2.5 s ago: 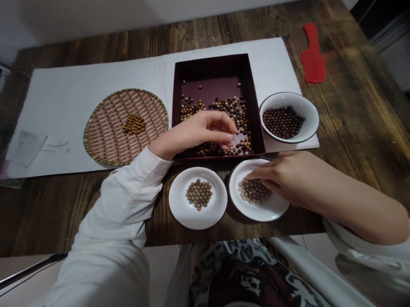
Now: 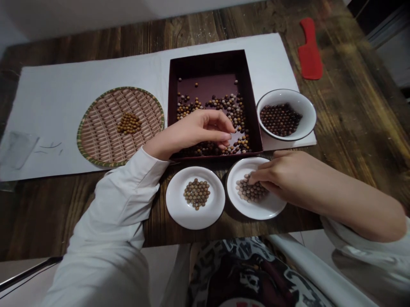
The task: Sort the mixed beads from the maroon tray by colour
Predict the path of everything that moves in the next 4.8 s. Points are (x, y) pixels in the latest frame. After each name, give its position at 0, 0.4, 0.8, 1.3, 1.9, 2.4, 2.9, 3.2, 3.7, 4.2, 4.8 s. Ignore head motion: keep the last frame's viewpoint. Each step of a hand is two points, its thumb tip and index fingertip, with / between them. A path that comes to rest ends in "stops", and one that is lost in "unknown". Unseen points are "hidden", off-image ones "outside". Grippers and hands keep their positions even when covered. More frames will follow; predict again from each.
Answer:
tan wooden bead: hidden hidden hidden hidden (235, 145) (231, 150) (230, 151) (219, 182) (214, 190) (209, 195) (209, 195)
left hand: (233, 140)/(232, 135) (233, 140)/(232, 135) (231, 140)/(232, 135) (233, 141)/(232, 135) (235, 144)/(237, 133) (232, 153)/(246, 118) (232, 152)/(248, 124) (233, 156)/(247, 137) (232, 154)/(244, 143) (230, 152)/(243, 141) (235, 131)/(237, 131)
right hand: (260, 179)/(259, 186) (262, 180)/(268, 190) (262, 181)/(267, 189) (261, 180)/(264, 189) (248, 150)/(237, 147) (229, 151)/(234, 153) (233, 152)/(231, 152) (223, 180)/(221, 182) (218, 191)/(218, 190) stops

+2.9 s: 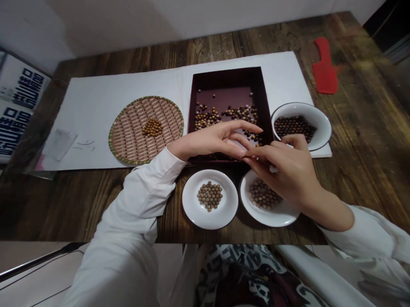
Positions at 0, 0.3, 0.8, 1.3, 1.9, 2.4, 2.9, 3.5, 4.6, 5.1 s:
tan wooden bead: (245, 157) (233, 185) (227, 193) (222, 197) (222, 197) (222, 197) (222, 197) hidden hidden hidden
tan wooden bead: hidden hidden hidden hidden hidden hidden (249, 155) (233, 184) (229, 193) (228, 193)
left hand: (248, 157)/(263, 132) (249, 161)/(262, 145) (247, 159)/(259, 149) (246, 157)/(258, 148) (251, 138)/(252, 139) (261, 132)/(241, 150) (252, 154)/(254, 157) (233, 186)/(235, 184) (231, 185)/(235, 186) (234, 184)/(239, 185)
right hand: (248, 157)/(246, 157) (238, 183)/(235, 185) (232, 194)/(231, 193) stops

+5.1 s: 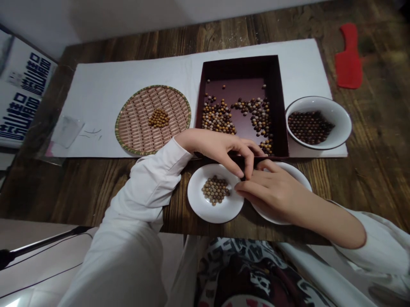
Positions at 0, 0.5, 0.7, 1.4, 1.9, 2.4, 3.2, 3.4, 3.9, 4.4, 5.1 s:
left hand: (242, 180)/(248, 181) (249, 176)/(252, 179) (249, 175)/(252, 178) (248, 175)/(251, 178) (249, 176)/(253, 178) (250, 174)/(253, 178) (250, 176)/(252, 178) (250, 174)/(253, 178) (266, 158)/(266, 163) (247, 151)/(260, 131) (244, 150)/(251, 148)
right hand: (241, 187)/(239, 189) (223, 208)/(216, 204) (220, 200)/(210, 192) (216, 198)/(207, 187) (234, 200)/(235, 202) (238, 202)/(236, 205) (239, 199)/(236, 204) (239, 199)/(236, 205) (239, 199)/(237, 205) (267, 173)/(251, 173) (262, 151)/(250, 148)

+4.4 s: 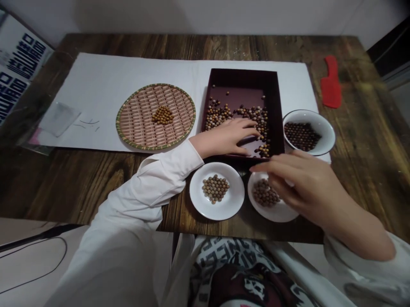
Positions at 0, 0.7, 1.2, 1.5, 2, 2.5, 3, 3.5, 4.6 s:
dark brown bead: hidden hidden hidden hidden (263, 147) (259, 149) (317, 112) (313, 117) hidden
left hand: (247, 153)/(259, 136) (245, 152)/(250, 151) (247, 150)/(244, 151) (248, 149)/(247, 150) (261, 149)/(262, 146) (260, 153)/(259, 141) (263, 152)/(256, 144) stops
right hand: (269, 171)/(253, 171) (263, 153)/(251, 150) (263, 154)/(250, 152) (264, 154)/(252, 153) (264, 152)/(257, 137) (263, 153)/(256, 151) (319, 116)/(315, 115) (315, 121)/(313, 118) (317, 119)/(313, 115)

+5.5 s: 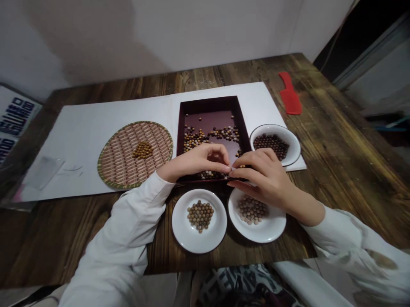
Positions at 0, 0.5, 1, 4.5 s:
golden yellow bead: (231, 170) (231, 174) (230, 168) (152, 137)
right hand: (231, 179)/(233, 175) (232, 173)/(235, 175) (238, 169)/(230, 171) (149, 142)/(153, 137)

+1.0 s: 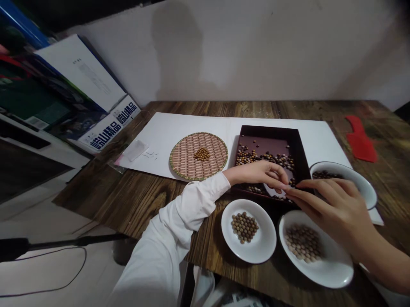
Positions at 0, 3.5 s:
golden yellow bead: (286, 191) (211, 146)
right hand: (294, 195)/(287, 193) (209, 149)/(211, 146)

